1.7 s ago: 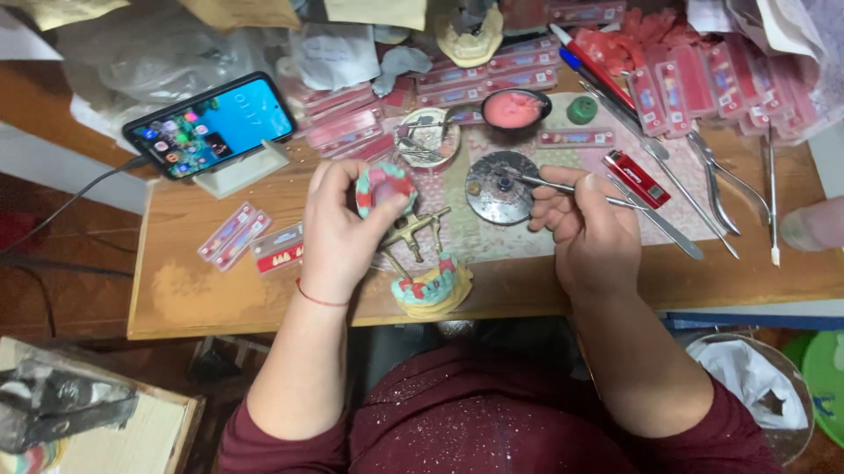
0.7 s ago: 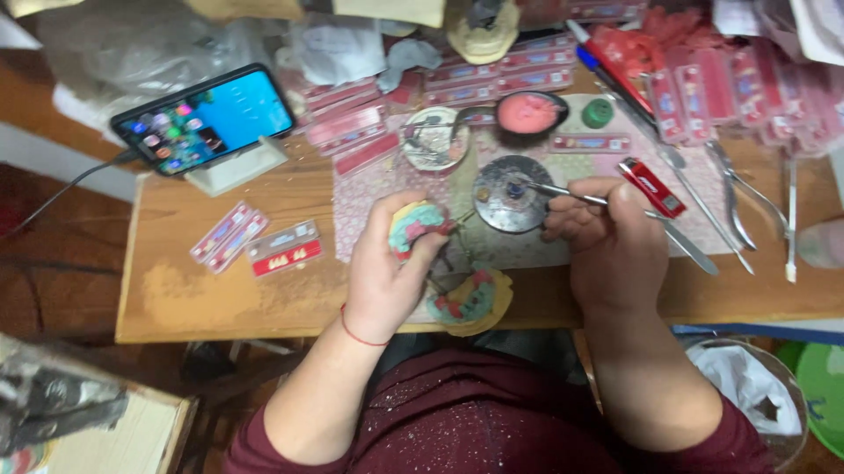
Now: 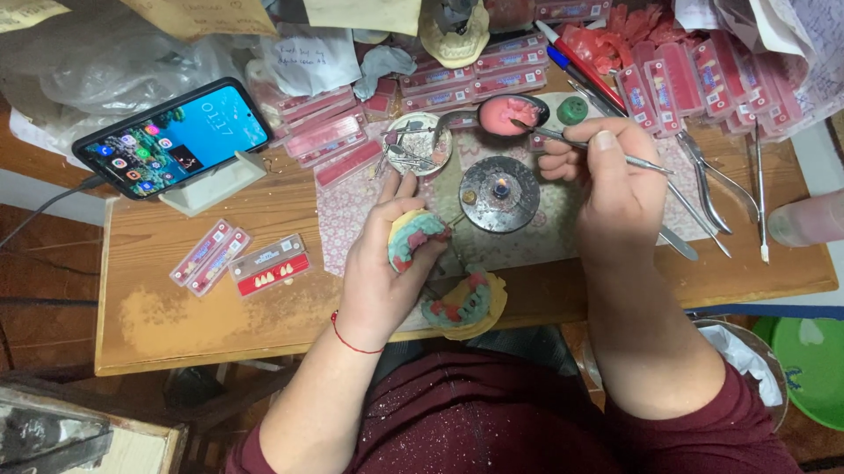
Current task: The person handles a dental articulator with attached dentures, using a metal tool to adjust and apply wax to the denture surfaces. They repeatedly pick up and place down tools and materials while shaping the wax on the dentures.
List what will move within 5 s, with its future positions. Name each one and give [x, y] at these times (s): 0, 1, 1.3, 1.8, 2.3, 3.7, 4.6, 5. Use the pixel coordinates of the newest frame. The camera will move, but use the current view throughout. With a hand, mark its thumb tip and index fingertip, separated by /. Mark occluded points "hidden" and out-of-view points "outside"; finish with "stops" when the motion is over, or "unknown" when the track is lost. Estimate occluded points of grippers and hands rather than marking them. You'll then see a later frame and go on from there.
dental articulator with teal and yellow casts: [443, 270] [436, 271] [435, 270] [438, 275] [439, 275] [424, 275] stops
metal wax spatula: [593, 147] [574, 134] [568, 164] [573, 179] [573, 177] [479, 307] [459, 298] [458, 302]
left hand: [442, 243]/[420, 203] [431, 237]/[413, 194] [430, 235]/[412, 198] [434, 246]/[406, 210] [437, 246]/[407, 210] [424, 249]/[402, 209] [421, 247]/[402, 208] [428, 244]/[407, 208]
right hand: [604, 133]/[579, 132] [608, 114]/[570, 123] [600, 145]/[567, 153] [601, 163]/[570, 169] [604, 162]/[572, 168] [489, 308]/[468, 293] [462, 305]/[439, 287] [463, 310]/[442, 292]

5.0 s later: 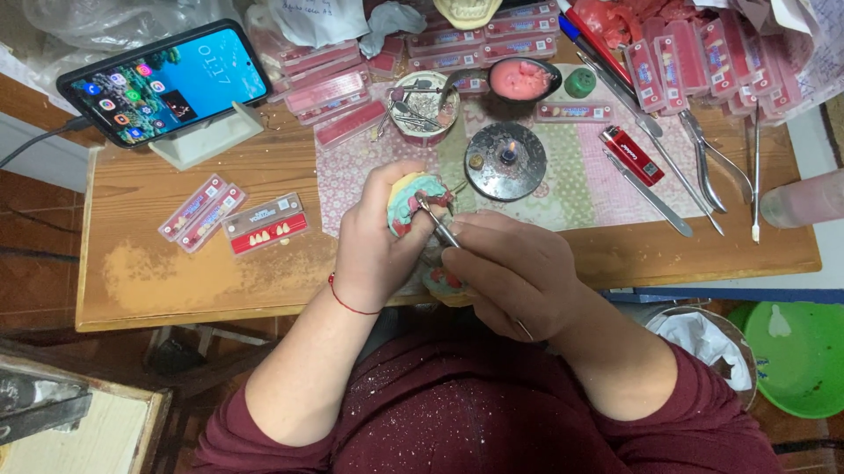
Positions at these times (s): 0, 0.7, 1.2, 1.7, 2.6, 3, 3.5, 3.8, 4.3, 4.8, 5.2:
dental articulator with teal and yellow casts: [435, 237] [424, 237] [422, 253] [406, 241] [406, 241] [406, 241] [406, 241] [406, 241] [408, 253] [425, 272] [425, 275]
metal wax spatula: [470, 263] [536, 216] [569, 192] stops
small artificial tooth: [285, 241] [285, 241] [285, 241] hidden hidden hidden hidden hidden [487, 210] hidden hidden
left hand: [437, 208]/[417, 167] [431, 214]/[416, 170] [443, 229]/[434, 179] [353, 242]/[327, 204] [285, 241]/[274, 241] [311, 227]/[296, 223] [429, 248]/[437, 247] [349, 193]/[350, 184] [425, 241]/[413, 187] [446, 259]/[438, 210] [447, 268]/[440, 218]
right hand: [473, 272]/[455, 251] [592, 203]/[590, 180] [590, 200]/[583, 185] [607, 206]/[598, 203] [580, 213]/[576, 208] [493, 252]/[487, 242] [434, 270]/[454, 252] [535, 191]/[546, 185] [495, 225]/[494, 208] [438, 288]/[443, 290] [434, 287]/[440, 292]

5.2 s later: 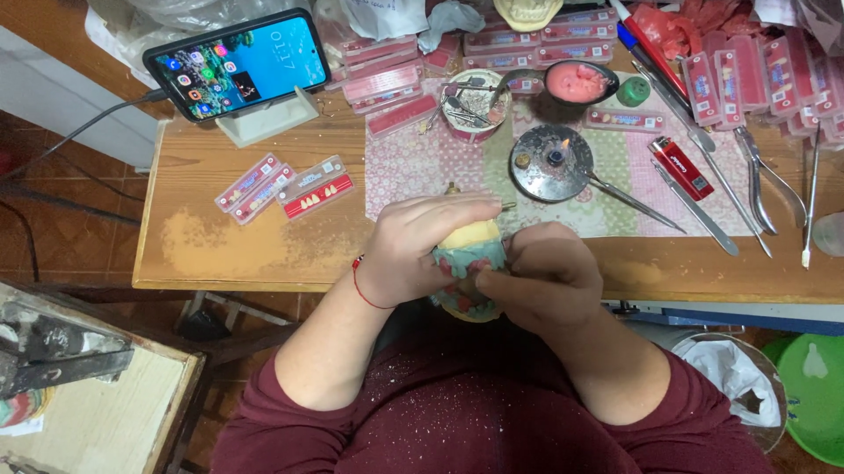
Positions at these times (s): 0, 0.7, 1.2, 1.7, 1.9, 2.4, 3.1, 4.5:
small artificial tooth: hidden hidden [482, 253] [473, 253] [473, 255] [473, 256] [464, 258] [468, 275]
right hand: [475, 277]/[483, 281] [477, 276]/[494, 274] [484, 283]/[498, 251] [480, 276]/[488, 254] [481, 278]/[487, 256] [481, 278]/[485, 258] [465, 279]/[479, 259] [472, 295]/[489, 272]

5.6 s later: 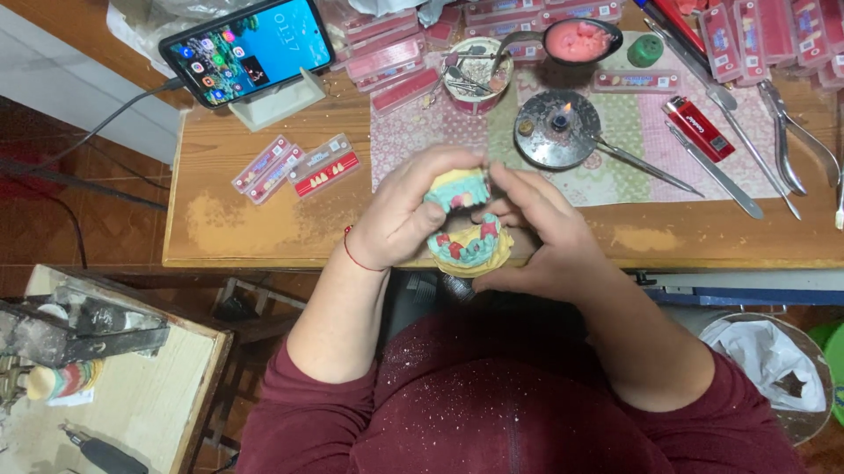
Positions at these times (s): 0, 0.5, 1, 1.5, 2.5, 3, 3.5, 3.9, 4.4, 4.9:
small artificial tooth: [467, 200] [474, 239] [475, 239] hidden hidden [478, 228] stops
left hand: [439, 210]/[473, 155] [451, 242]/[487, 194] [469, 261]/[497, 197] [467, 224]/[491, 174] [472, 222]/[488, 171] [462, 223]/[483, 170] [464, 226]/[488, 168] [478, 237]/[489, 170] [478, 234]/[485, 174] [479, 253]/[489, 170]
right hand: [480, 290]/[498, 166] [469, 287]/[485, 200] [464, 277]/[491, 200] [463, 271]/[486, 195] [461, 271]/[482, 193] [472, 274]/[493, 189] stops

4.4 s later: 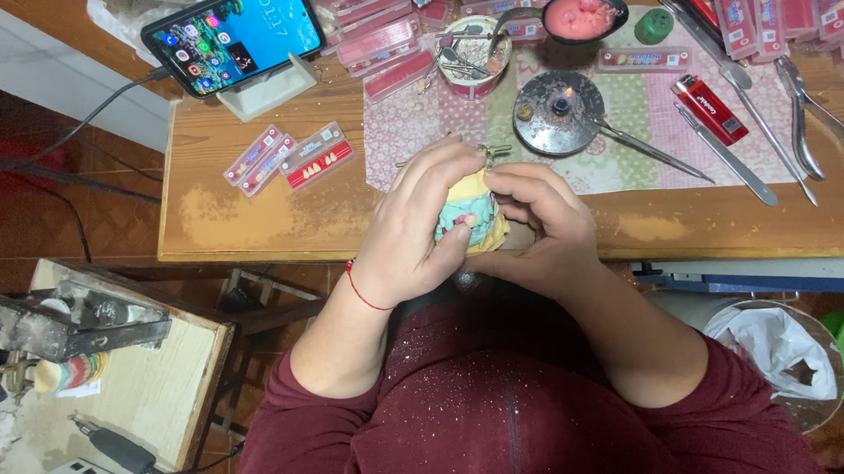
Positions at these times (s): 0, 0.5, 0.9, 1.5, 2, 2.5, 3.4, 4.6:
dental articulator with teal and yellow casts: [470, 212] [471, 211] [466, 211] [473, 203] [456, 195] [444, 188] [483, 206] [464, 212]
translucent plastic torch bottle: hidden hidden hidden hidden outside outside outside [582, 217]
small artificial tooth: [471, 220] [475, 216] [475, 216] [492, 201] hidden hidden hidden hidden
left hand: [470, 223]/[474, 160] [471, 243]/[477, 156] [468, 243]/[474, 156] [454, 209]/[477, 148] [427, 170]/[450, 115] [437, 162]/[435, 97] [515, 179]/[540, 146] [507, 191]/[537, 163]
right hand: [464, 262]/[486, 179] [468, 259]/[488, 177] [469, 258]/[487, 177] [490, 255]/[503, 161] [471, 270]/[492, 132] [461, 277]/[500, 120] outside [554, 250]/[587, 185]

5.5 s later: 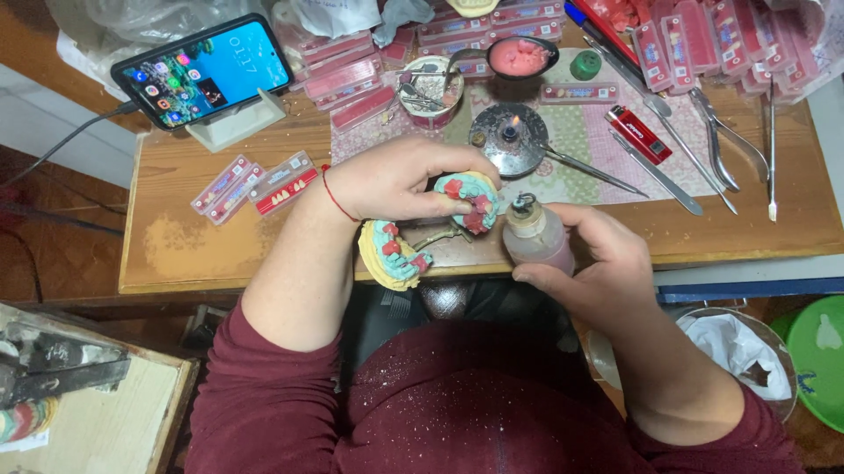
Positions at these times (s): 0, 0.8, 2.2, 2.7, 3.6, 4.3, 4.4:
dental articulator with teal and yellow casts: [431, 232] [436, 218] [426, 240] [418, 240] stops
translucent plastic torch bottle: [535, 236] [836, 174] [795, 181] stops
flat steel scalpel: [658, 174] [658, 174] [675, 172] [538, 212] [502, 227] [495, 225] [495, 222]
left hand: [470, 214]/[495, 188] [468, 194]/[493, 171] [462, 225]/[493, 202] [457, 229]/[489, 205] stops
right hand: [518, 270]/[540, 210] [760, 197]/[826, 156] [690, 183]/[687, 170] [562, 215]/[547, 200] [503, 229]/[519, 220] [497, 228]/[508, 223] [496, 227]/[505, 221]

